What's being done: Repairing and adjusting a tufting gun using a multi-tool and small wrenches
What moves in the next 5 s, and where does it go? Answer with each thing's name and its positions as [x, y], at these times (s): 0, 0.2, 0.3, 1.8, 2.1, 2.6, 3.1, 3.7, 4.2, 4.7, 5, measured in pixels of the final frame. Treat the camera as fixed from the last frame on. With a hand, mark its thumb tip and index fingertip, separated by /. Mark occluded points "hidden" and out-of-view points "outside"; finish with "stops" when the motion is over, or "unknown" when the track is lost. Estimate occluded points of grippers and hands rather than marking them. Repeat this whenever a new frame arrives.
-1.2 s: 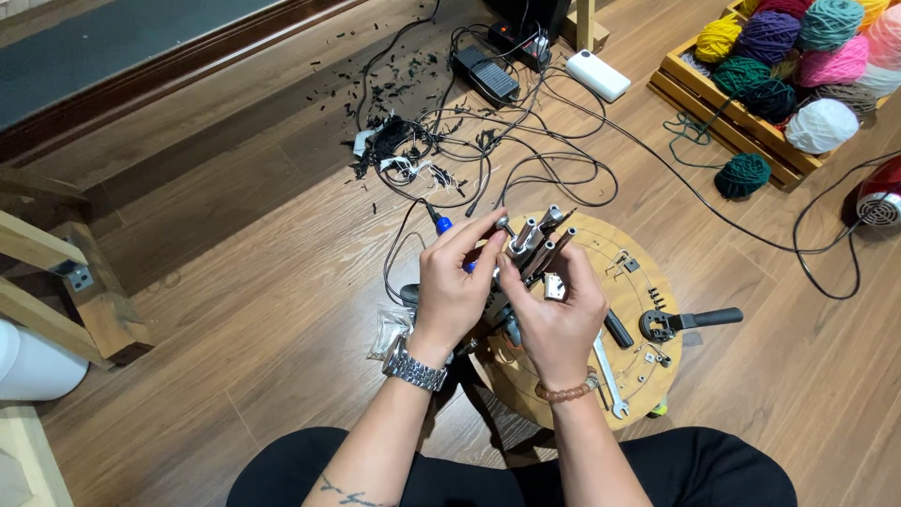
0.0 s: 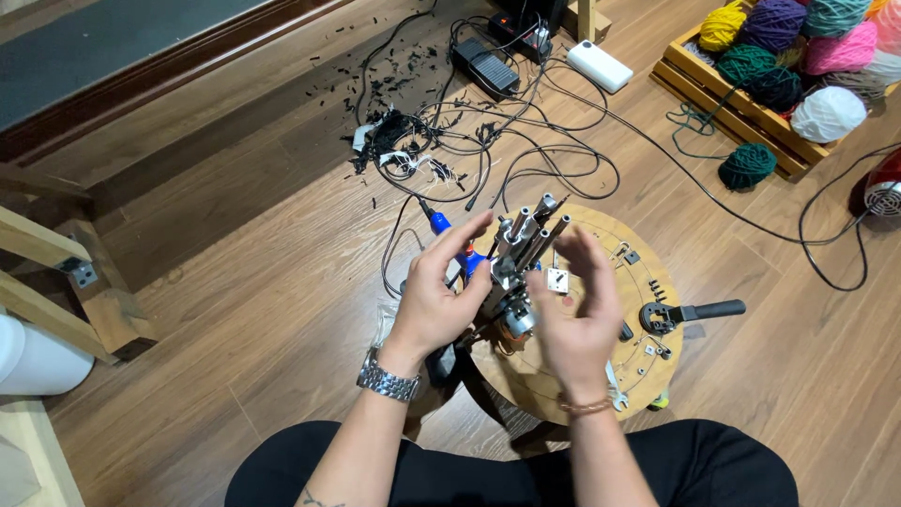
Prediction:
metal block with long blade: [558, 276] [558, 276] [558, 276] [617, 229] [613, 236] [610, 219] [582, 214] [575, 211] [575, 208] [583, 211] [588, 216]
left hand: [486, 263]/[491, 210] [495, 273]/[492, 207] [512, 280]/[503, 206] [523, 267]/[517, 217] [517, 263]/[514, 217] [518, 266]/[516, 223] [517, 266]/[516, 222] [514, 268]/[514, 223] [477, 272]/[477, 223] [496, 278]/[498, 231] [498, 275]/[497, 231]
right hand: [528, 272]/[578, 227] [600, 257]/[606, 240] [574, 278]/[583, 258] [620, 258]/[635, 223] [630, 254]/[622, 217] [577, 246]/[637, 190] [537, 237]/[600, 199] [532, 241]/[589, 205] [532, 238]/[587, 205] [541, 244]/[598, 212] [552, 245]/[607, 222]

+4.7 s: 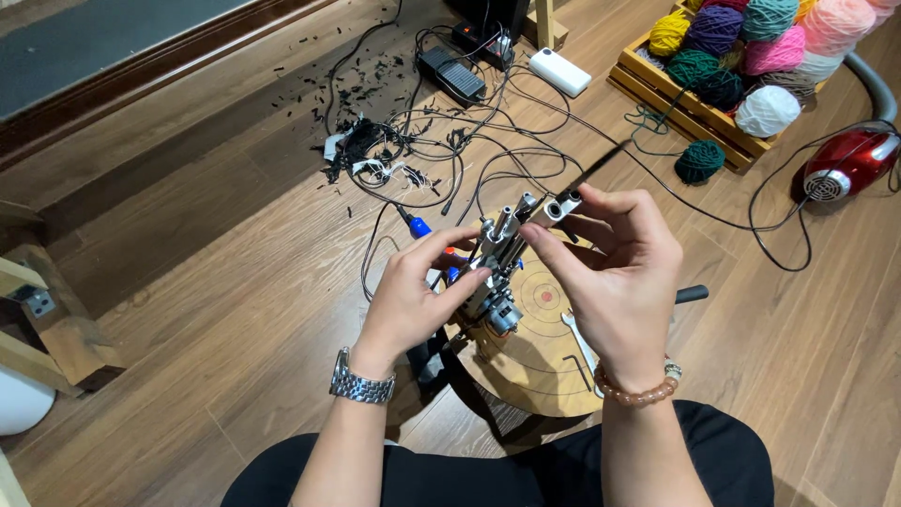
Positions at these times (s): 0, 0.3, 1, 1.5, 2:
left hand: [483, 274]/[481, 229] [485, 270]/[480, 228] [488, 268]/[482, 227] [538, 241]/[533, 196] [532, 239]/[537, 196]
right hand: [525, 237]/[577, 204] [535, 238]/[585, 213] [513, 237]/[571, 220] [525, 245]/[570, 185] [522, 251]/[569, 195]

